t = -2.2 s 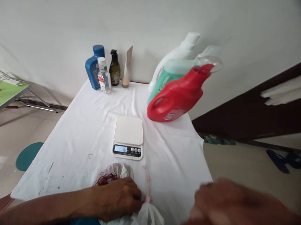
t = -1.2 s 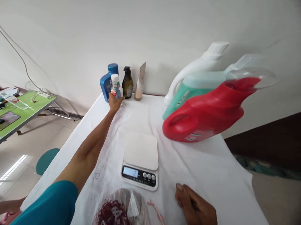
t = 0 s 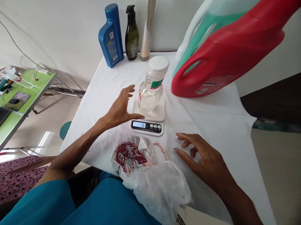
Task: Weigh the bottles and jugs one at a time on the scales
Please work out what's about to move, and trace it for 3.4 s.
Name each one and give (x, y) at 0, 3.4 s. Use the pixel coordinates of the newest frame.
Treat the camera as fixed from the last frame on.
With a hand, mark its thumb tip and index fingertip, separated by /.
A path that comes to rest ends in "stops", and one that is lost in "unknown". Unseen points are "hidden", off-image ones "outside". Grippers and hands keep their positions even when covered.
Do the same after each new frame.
plastic bag with red print: (148, 175) (92, 203)
left hand: (144, 119)/(139, 88) (91, 193)/(91, 186)
right hand: (178, 146)/(176, 135) (88, 195)/(90, 173)

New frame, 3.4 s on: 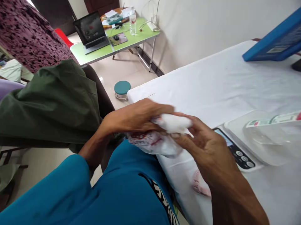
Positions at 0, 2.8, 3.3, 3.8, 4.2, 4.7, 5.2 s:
small clear bottle with white cap: (273, 130) outside hidden hidden hidden hidden hidden
plastic bag with red print: (158, 134) hidden hidden hidden (125, 127) stops
left hand: (182, 128)/(182, 124) outside outside unknown

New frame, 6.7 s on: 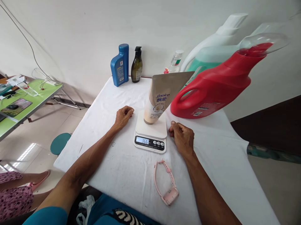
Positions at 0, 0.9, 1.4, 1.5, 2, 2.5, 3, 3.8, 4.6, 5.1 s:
beige Rejoice tube: (161, 97) (161, 97) (164, 72) (168, 68) (178, 74) (179, 70) stops
dark olive pump bottle: (137, 67) (137, 67) (137, 67) (137, 67) (137, 67) (138, 62) (148, 63) (158, 106) (153, 90) (153, 90)
white digital kitchen scale: (151, 131) (151, 131) (151, 131) (151, 131) (151, 131) (151, 131) (151, 131) (151, 131) (151, 131) (148, 125)
left hand: (134, 110)/(133, 113) (154, 115)/(145, 97) (168, 92)/(163, 90) (170, 86)/(165, 84) (175, 91)/(169, 85) (145, 69)/(134, 61) (154, 71)/(147, 63) (160, 113)/(151, 97) (129, 111)/(138, 108) (127, 104)/(135, 103)
right hand: (172, 121)/(170, 132) (175, 119)/(172, 132) (178, 118)/(176, 133) stops

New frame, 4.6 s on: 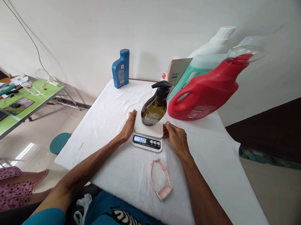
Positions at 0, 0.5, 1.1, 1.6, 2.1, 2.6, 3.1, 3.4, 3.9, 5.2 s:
dark olive pump bottle: (154, 108) (154, 108) (154, 108) (154, 108) (154, 108) (154, 108) (154, 108) (154, 108) (156, 83) (202, 114)
white digital kitchen scale: (149, 131) (146, 126) (145, 116) stops
left hand: (128, 111)/(137, 108) (126, 104)/(134, 104) (128, 96)/(136, 97) (130, 97)/(136, 96) (132, 96)/(136, 96) (131, 95)/(137, 96) (129, 94)/(136, 97) (133, 93)/(135, 92) (158, 99)/(150, 91) (197, 120)/(187, 103)

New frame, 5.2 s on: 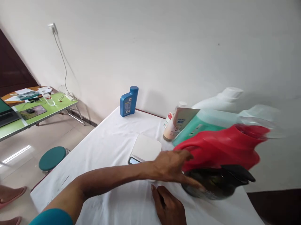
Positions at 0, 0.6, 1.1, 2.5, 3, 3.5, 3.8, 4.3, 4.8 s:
blue motor oil bottle: (129, 103) (130, 102) (134, 104) (156, 135) stops
left hand: (205, 189)/(193, 160) (131, 104)/(126, 101) (134, 106)/(130, 102) (126, 132)/(135, 130) (127, 131)/(138, 132) (126, 131)/(138, 132) (126, 131)/(139, 133) (127, 131)/(139, 132) (126, 129)/(136, 130)
right hand: (155, 188)/(155, 198) (155, 186)/(162, 203) (156, 181)/(164, 200) (164, 167)/(163, 161) (167, 164)/(161, 157) (168, 164)/(160, 157) (167, 164)/(160, 157) stops

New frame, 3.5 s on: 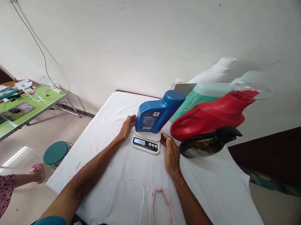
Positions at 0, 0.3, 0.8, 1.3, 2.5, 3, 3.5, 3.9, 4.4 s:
beige Rejoice tube: (184, 89) (184, 89) (184, 89) (184, 89) (184, 89) (184, 89) (184, 89) (179, 99) (171, 94)
blue motor oil bottle: (157, 114) (157, 114) (157, 114) (157, 114) (189, 134) (257, 183) (253, 176) stops
left hand: (128, 115)/(138, 115) (128, 115)/(139, 115) (128, 115)/(139, 115) (127, 113)/(136, 113) (187, 145)/(174, 127) (244, 192)/(216, 165) (222, 170)/(210, 144) (176, 109)/(170, 102) (170, 106)/(165, 102)
right hand: (170, 137)/(161, 133) (169, 137)/(161, 133) (169, 137)/(161, 134) (171, 137)/(160, 135) (163, 165)/(164, 181) (156, 170)/(150, 160) (156, 168)/(153, 174) (157, 165)/(163, 179) (157, 166)/(163, 178)

